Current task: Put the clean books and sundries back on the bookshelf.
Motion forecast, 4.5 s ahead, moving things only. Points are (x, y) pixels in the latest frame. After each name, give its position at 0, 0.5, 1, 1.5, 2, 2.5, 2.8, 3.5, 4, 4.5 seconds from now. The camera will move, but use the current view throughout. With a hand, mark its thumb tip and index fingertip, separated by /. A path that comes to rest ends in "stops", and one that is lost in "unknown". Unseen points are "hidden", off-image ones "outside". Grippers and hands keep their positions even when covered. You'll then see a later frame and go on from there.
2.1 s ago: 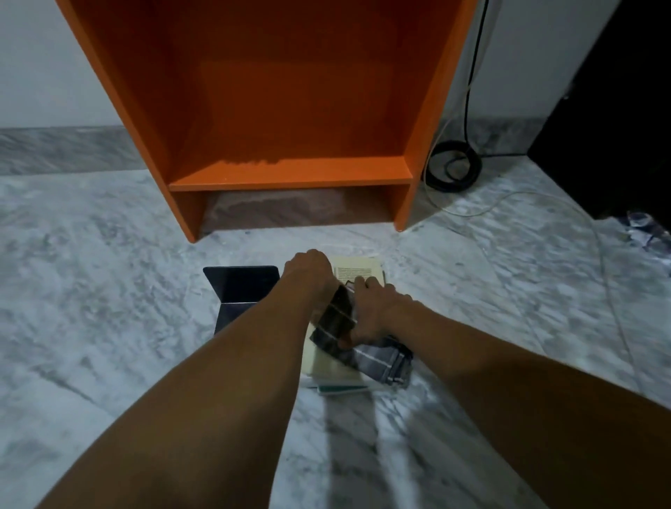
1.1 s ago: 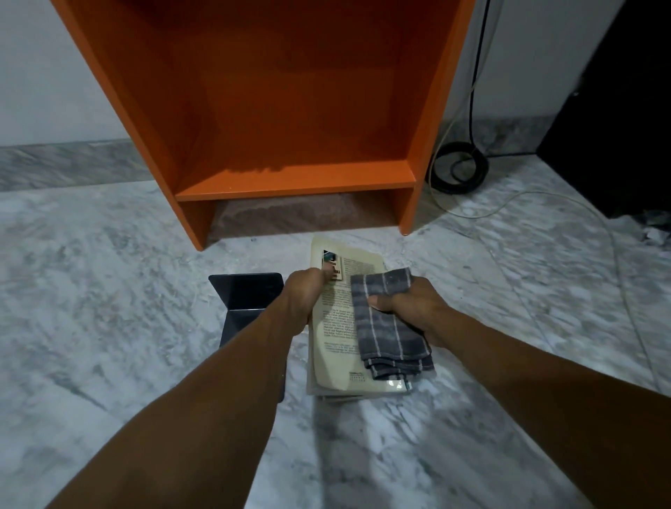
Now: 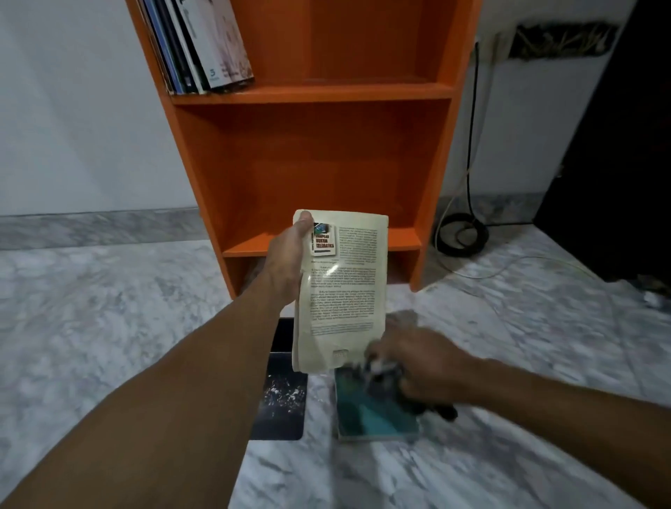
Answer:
cream book Kompilasi Hukum Telematika: (342, 289) (336, 283) (347, 266) (350, 263) (341, 256) (382, 221) (381, 276) (370, 287) (348, 277) (342, 285)
gray plaid cloth: (390, 383) (368, 400) (362, 319) (408, 228) (408, 294) (391, 266) (454, 178) (362, 216) (381, 419) (370, 388)
left hand: (314, 218)/(330, 234) (298, 216)/(324, 228) (306, 200)/(324, 220) (291, 190)/(324, 222) (278, 184)/(315, 213) (367, 194)/(358, 205) (353, 184)/(356, 213) (340, 188)/(346, 212) (308, 205)/(317, 223) (307, 214)/(314, 229)
right hand: (387, 371)/(363, 363) (361, 416)/(337, 405) (358, 360)/(336, 332) (403, 242)/(395, 225) (350, 306)/(362, 263) (372, 296)/(387, 262) (436, 161)/(442, 154) (372, 236)/(362, 195) (374, 413)/(359, 398) (389, 309)/(384, 318)

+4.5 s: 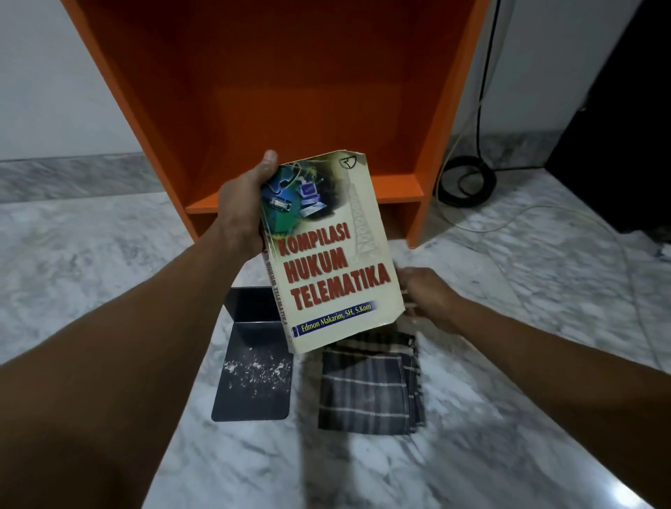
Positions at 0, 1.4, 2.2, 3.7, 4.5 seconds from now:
cream book Kompilasi Hukum Telematika: (329, 252) outside outside outside outside
left hand: (281, 158)/(292, 178) outside outside (212, 124)/(202, 112) (320, 301)/(318, 297)
right hand: (387, 275)/(381, 285) outside outside (270, 35)/(270, 17) (366, 341)/(363, 312)

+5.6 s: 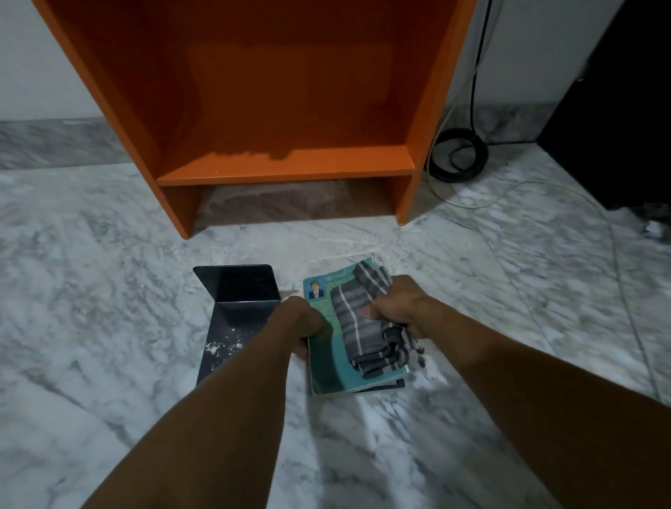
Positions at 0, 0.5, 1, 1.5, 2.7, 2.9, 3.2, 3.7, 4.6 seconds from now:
teal book Arbitrase Online: (348, 330) (353, 276) (356, 238) (338, 246) (324, 235) (369, 221) (370, 230) (330, 222) (346, 209)
gray plaid cloth: (372, 321) (400, 276) (360, 159) (339, 123) (379, 247) (377, 214) (342, 353) (346, 377) (369, 403)
left hand: (323, 331)/(317, 336) (304, 188)/(317, 195) (301, 127)/(320, 143) (288, 137)/(314, 149) (247, 66)/(294, 125) (400, 42)/(386, 101) (313, 107)/(326, 144) (262, 84)/(291, 126) (256, 92)/(284, 133)
right hand: (365, 316)/(373, 305) (389, 268)/(384, 248) (370, 177)/(332, 142) (369, 174)/(327, 99) (332, 260)/(349, 220) (351, 234)/(369, 191) (344, 352)/(323, 339) (362, 367)/(303, 362) (363, 395)/(337, 356)

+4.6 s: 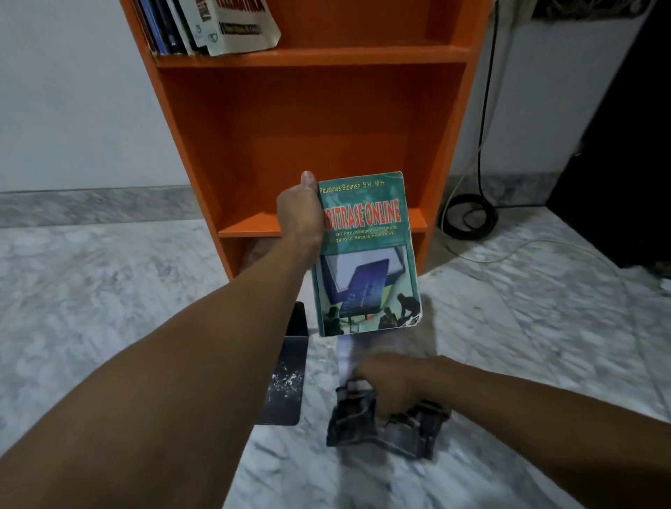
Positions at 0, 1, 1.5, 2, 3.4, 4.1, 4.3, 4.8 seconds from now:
teal book Arbitrase Online: (366, 255) (338, 234) (293, 79) (274, 1) (225, 4) (256, 1) stops
gray plaid cloth: (383, 420) (338, 357) stops
left hand: (305, 174)/(322, 200) (266, 145)/(285, 172) (237, 90)/(230, 81) outside outside (275, 134)/(265, 145) (342, 199)/(328, 194) (340, 312)/(336, 306)
right hand: (379, 418)/(357, 384) (357, 250)/(355, 246) (307, 76)/(308, 64) outside (259, 18)/(267, 11) (314, 128)/(324, 108) (376, 203)/(382, 177) (372, 349)/(375, 320)

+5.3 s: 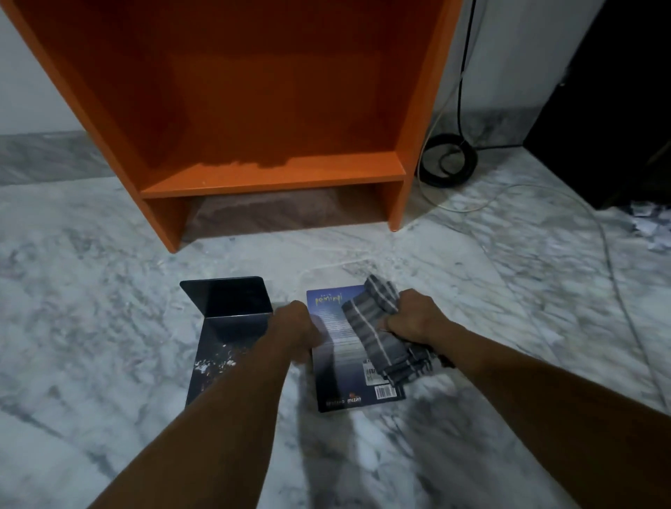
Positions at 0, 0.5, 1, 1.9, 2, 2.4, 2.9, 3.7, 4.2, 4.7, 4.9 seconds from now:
blue book Sang Pemimpi: (351, 346) (355, 352) (352, 311) (318, 286) (332, 278) (301, 267) (269, 247) (363, 242) (329, 257) (330, 243) (303, 257)
gray plaid cloth: (386, 331) (366, 328) (379, 344) hidden hidden hidden hidden hidden (353, 437) (318, 314) outside
left hand: (319, 333)/(302, 333) (325, 335)/(312, 333) (318, 234)/(327, 253) (266, 187)/(296, 211) (278, 180)/(317, 199) (241, 172)/(269, 191) (158, 147)/(209, 184) (318, 124)/(325, 157) (276, 106)/(319, 157) (261, 85)/(328, 125) (225, 101)/(290, 137)
right hand: (381, 323)/(390, 320) (362, 320)/(371, 317) (379, 283)/(374, 275) (363, 289)/(331, 245) (361, 222)/(329, 144) (356, 339)/(313, 300) (412, 338)/(382, 316) (339, 325)/(350, 292) (402, 390)/(314, 381) (352, 298)/(284, 262) (393, 469)/(315, 448)

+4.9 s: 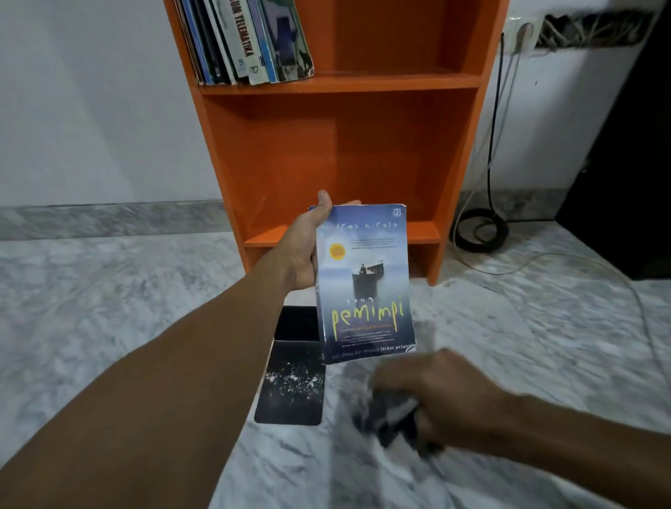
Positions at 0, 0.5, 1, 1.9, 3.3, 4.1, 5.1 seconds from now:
blue book Sang Pemimpi: (365, 283) (370, 263) (366, 296) (352, 181) outside outside (270, 19)
gray plaid cloth: (393, 415) (363, 380) (388, 428) (389, 409) stops
left hand: (328, 190)/(361, 209) (325, 177)/(360, 193) (334, 233)/(336, 245) (313, 175)/(321, 197) (294, 47)/(286, 54) (289, 55)/(275, 60) (310, 254)/(301, 253)
right hand: (422, 420)/(370, 398) (392, 399)/(353, 402) (381, 404)/(362, 375) (380, 190)/(379, 193) (318, 10)/(312, 19) (302, 49)/(312, 36) (331, 222)/(346, 230)

